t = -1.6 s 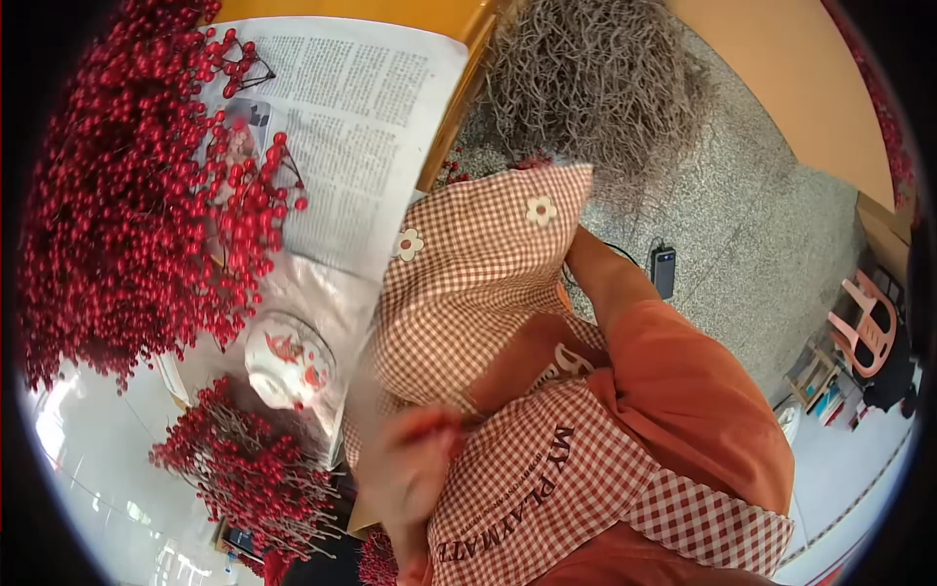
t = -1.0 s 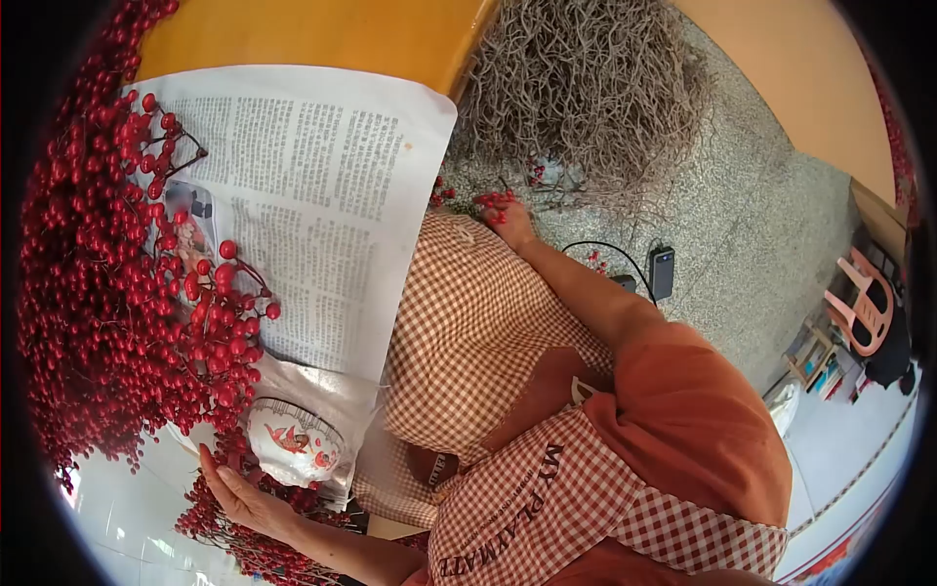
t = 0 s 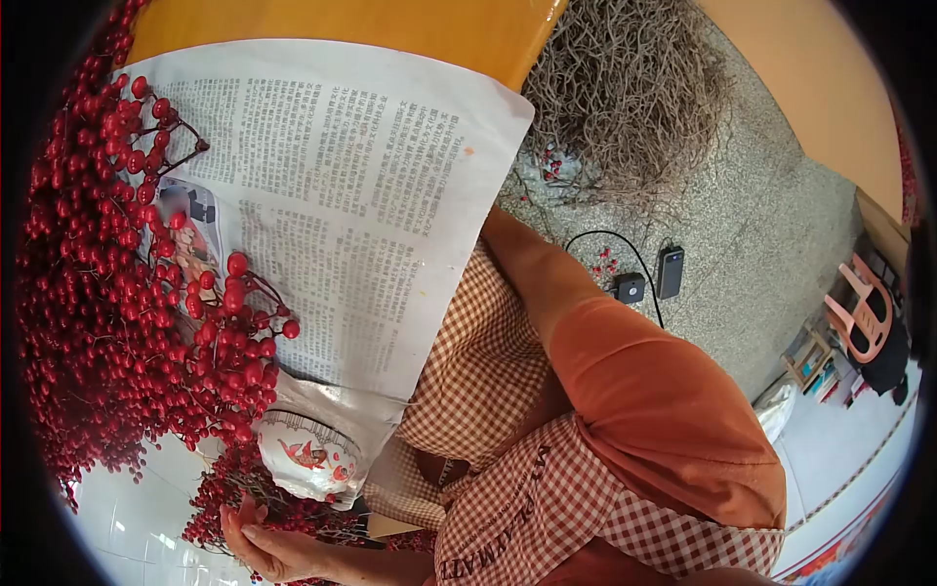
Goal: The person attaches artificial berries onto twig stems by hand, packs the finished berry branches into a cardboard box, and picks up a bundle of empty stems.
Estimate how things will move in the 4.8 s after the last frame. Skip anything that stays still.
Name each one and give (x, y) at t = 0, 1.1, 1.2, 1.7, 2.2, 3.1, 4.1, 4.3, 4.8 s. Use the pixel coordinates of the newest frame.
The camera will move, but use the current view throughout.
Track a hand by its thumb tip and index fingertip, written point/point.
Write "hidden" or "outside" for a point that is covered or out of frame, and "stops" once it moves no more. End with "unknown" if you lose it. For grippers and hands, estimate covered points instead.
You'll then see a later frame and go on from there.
twig stem with red berries: hidden (766, 310) (753, 355) (370, 506) (373, 498) (229, 271) (302, 526) (343, 537) (397, 505)
small red berry sprig: hidden (687, 321) (659, 369) (371, 501) (364, 482) (446, 516) (406, 501) (391, 515) (348, 512)
left hand: (240, 530)/(222, 511) (396, 456)/(370, 455) (389, 450)/(370, 447) (352, 453)/(342, 448) (357, 487)/(349, 482) (455, 518)/(448, 523) (407, 496)/(396, 499) (396, 512)/(383, 514) (348, 510)/(339, 507)
right hand: (459, 174)/(468, 173) (711, 318)/(723, 318) (685, 365)/(704, 364) (369, 499)/(370, 503) (383, 496)/(377, 489) (249, 288)/(240, 285) (350, 525)/(328, 509) (378, 534)/(361, 525) (424, 508)/(415, 496)

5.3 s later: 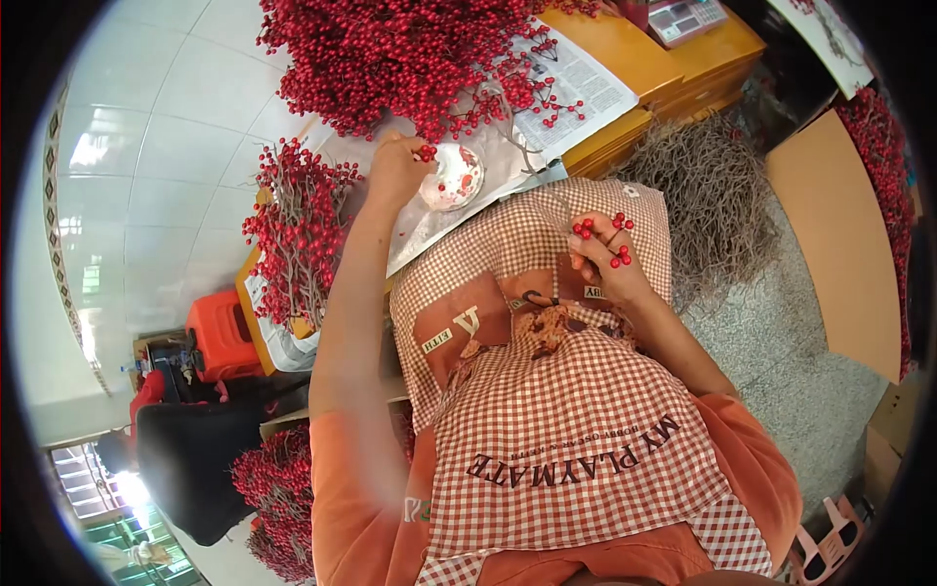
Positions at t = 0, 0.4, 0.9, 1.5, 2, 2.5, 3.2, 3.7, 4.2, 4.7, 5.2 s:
twig stem with red berries: (571, 205) (569, 197) (470, 252) (434, 352) (440, 349) (449, 340) (456, 348) (458, 342) (466, 343) (472, 344) (471, 336)
small red berry sprig: (423, 152) (414, 158) (419, 286) (420, 379) (430, 373) (439, 368) (442, 369) (442, 364) (449, 367) (454, 362) (457, 357)
left hand: (433, 166)/(426, 158) (425, 164)/(422, 159) (417, 280)/(418, 270) (422, 370)/(421, 360) (431, 364)/(433, 356) (437, 356)/(439, 348) (439, 357)/(443, 351) (444, 354)/(447, 348) (454, 358)/(453, 349) (463, 353)/(462, 342) (465, 351)/(465, 341)
right hand: (575, 239)/(573, 232) (568, 230)/(566, 224) (475, 272)/(472, 266) (450, 373)/(447, 358) (454, 371)/(451, 355) (470, 357)/(465, 345) (469, 363)/(467, 356) (475, 355)/(475, 348) (482, 358)/(484, 351) (482, 361)/(489, 354) (484, 350)/(494, 348)

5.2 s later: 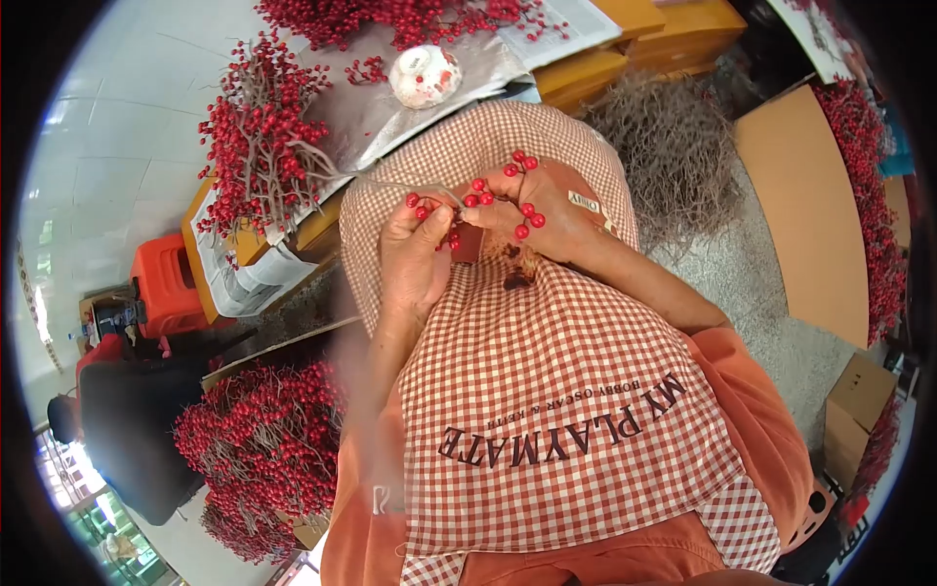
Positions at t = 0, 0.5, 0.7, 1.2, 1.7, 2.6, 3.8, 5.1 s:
twig stem with red berries: (454, 198) (446, 190) (458, 163) (634, 151) (637, 160) (542, 121) (558, 126) (495, 156)
small red berry sprig: (436, 221) (423, 216) (446, 200) hidden hidden hidden hidden hidden
small red berry sprig: (546, 29) (546, 29) (546, 29) (546, 29) (520, 17) (507, 125) (383, 46) (440, 195)
left hand: (446, 215)/(447, 201) (396, 179)/(405, 170) (430, 157)/(434, 146) (545, 95)/(546, 91) (550, 46)/(557, 43) (503, 125)/(506, 111) (380, 52)/(379, 44) (448, 172)/(433, 164)
right hand: (468, 215)/(478, 218) (506, 231)/(486, 190) (572, 175)/(569, 147) (659, 118)/(647, 119) (660, 132)/(650, 137) (541, 103)/(538, 112) (554, 115)/(546, 127) (491, 158)/(490, 158)

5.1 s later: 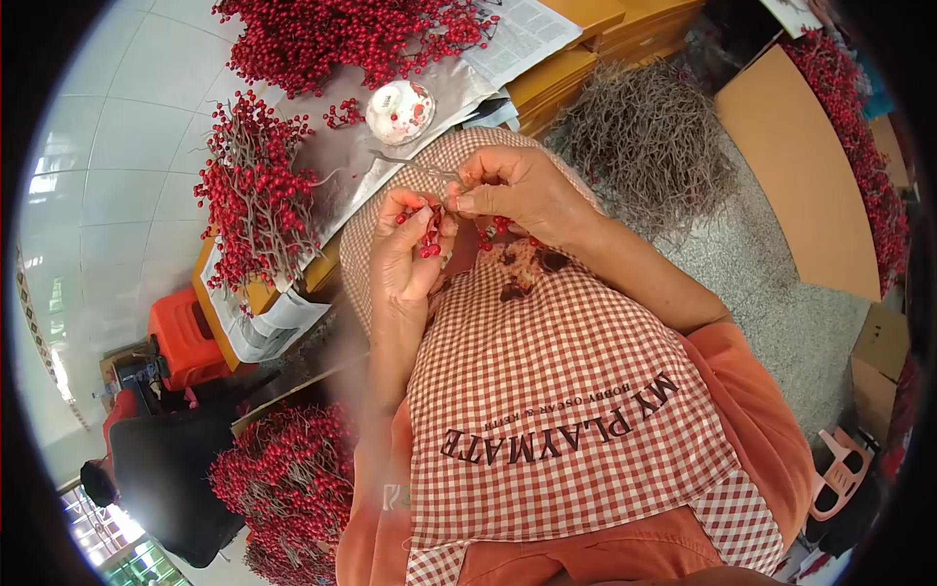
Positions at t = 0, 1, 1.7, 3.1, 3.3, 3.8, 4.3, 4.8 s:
twig stem with red berries: (466, 190) (471, 187) (472, 192) (523, 151) (562, 161) (575, 160) (536, 164) (507, 175)
small red berry sprig: (426, 231) (442, 239) (447, 245) hidden hidden hidden hidden hidden
small red berry sprig: outside outside outside outside outside outside (494, 99) (346, 102)
left hand: (428, 211)/(414, 205) (440, 216)/(427, 210) (450, 216)/(434, 214) (418, 133)/(421, 128) (487, 57)/(491, 50) outside (484, 103)/(473, 96) (348, 103)/(350, 97)
right hand: (459, 194)/(461, 193) (467, 197)/(464, 200) (468, 202)/(465, 207) (522, 124)/(506, 111) (562, 123)/(534, 117) (574, 122)/(548, 116) (532, 123)/(513, 126) (502, 140)/(485, 145)

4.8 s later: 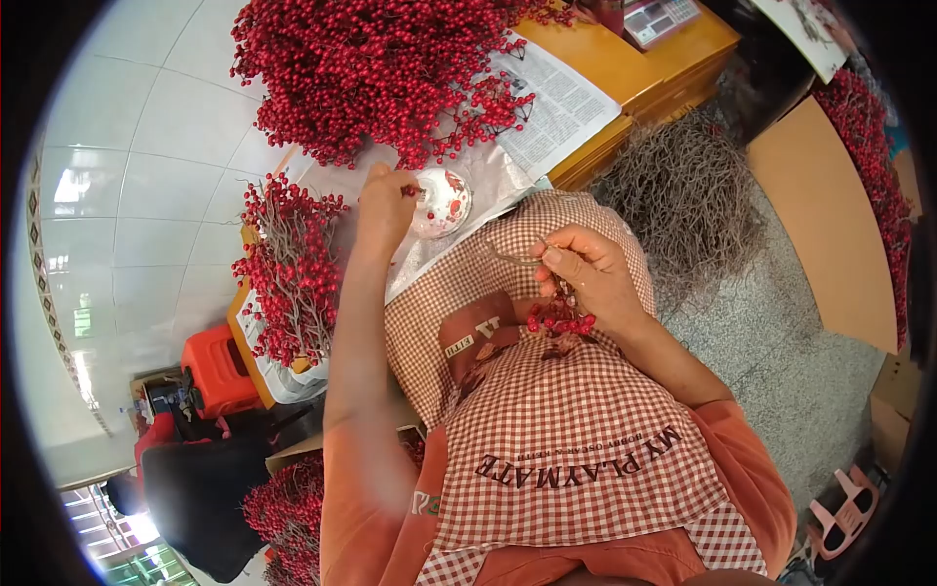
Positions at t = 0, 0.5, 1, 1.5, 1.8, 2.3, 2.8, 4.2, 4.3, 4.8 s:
twig stem with red berries: (553, 281) (553, 284) (531, 295) (523, 299) (530, 302) (534, 303) (532, 255) (314, 245) hidden hidden
small red berry sprig: (411, 190) (402, 195) (426, 280) (441, 292) (449, 290) (464, 293) (455, 219) hidden hidden hidden
bundle of finished berry branches: (290, 270) (290, 270) (290, 270) (290, 270) (290, 270) (290, 270) hidden (254, 319) (250, 324) (263, 320)
left hand: (413, 192)/(415, 187) (406, 203)/(405, 202) (438, 269)/(430, 260) (454, 279)/(444, 271) (457, 278)/(453, 274) (474, 283)/(465, 275) (430, 241)/(462, 219) (317, 253)/(313, 250) (311, 258)/(312, 243) (253, 277)/(262, 279)
right hand: (549, 252)/(536, 254) (541, 257)/(527, 253) (493, 275)/(484, 265) (489, 274)/(476, 263) (493, 282)/(491, 279) (498, 282)/(499, 283) (509, 206)/(504, 221) (298, 242)/(322, 235) (285, 243)/(308, 232) (330, 237)/(334, 239)

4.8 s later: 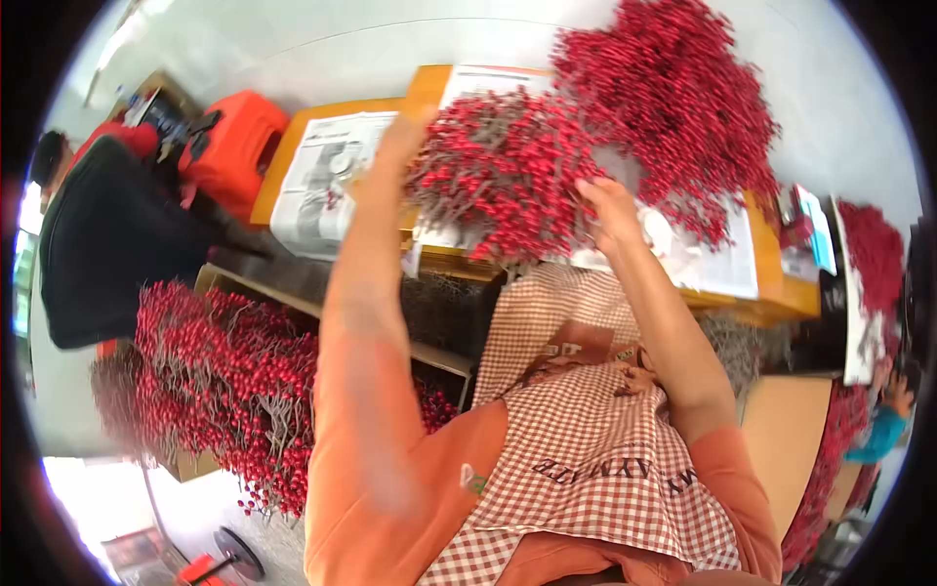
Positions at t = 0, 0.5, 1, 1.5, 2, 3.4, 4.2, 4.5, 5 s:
bundle of finished berry branches: (502, 176) (514, 184) (520, 187) (471, 145) (90, 382) (159, 378) (185, 384) (187, 378) (210, 386)
left hand: (436, 110)/(429, 118) (482, 139)/(436, 137) (488, 135)/(484, 126) (429, 78)/(423, 57) unknown
right hand: (584, 179)/(584, 184) (570, 182)/(561, 179) (547, 179)/(543, 168) (520, 130)/(518, 105) (87, 381)/(73, 352) (168, 448)/(165, 416) (308, 375)/(306, 368) (401, 348)/(395, 343) (510, 367)/(499, 363)

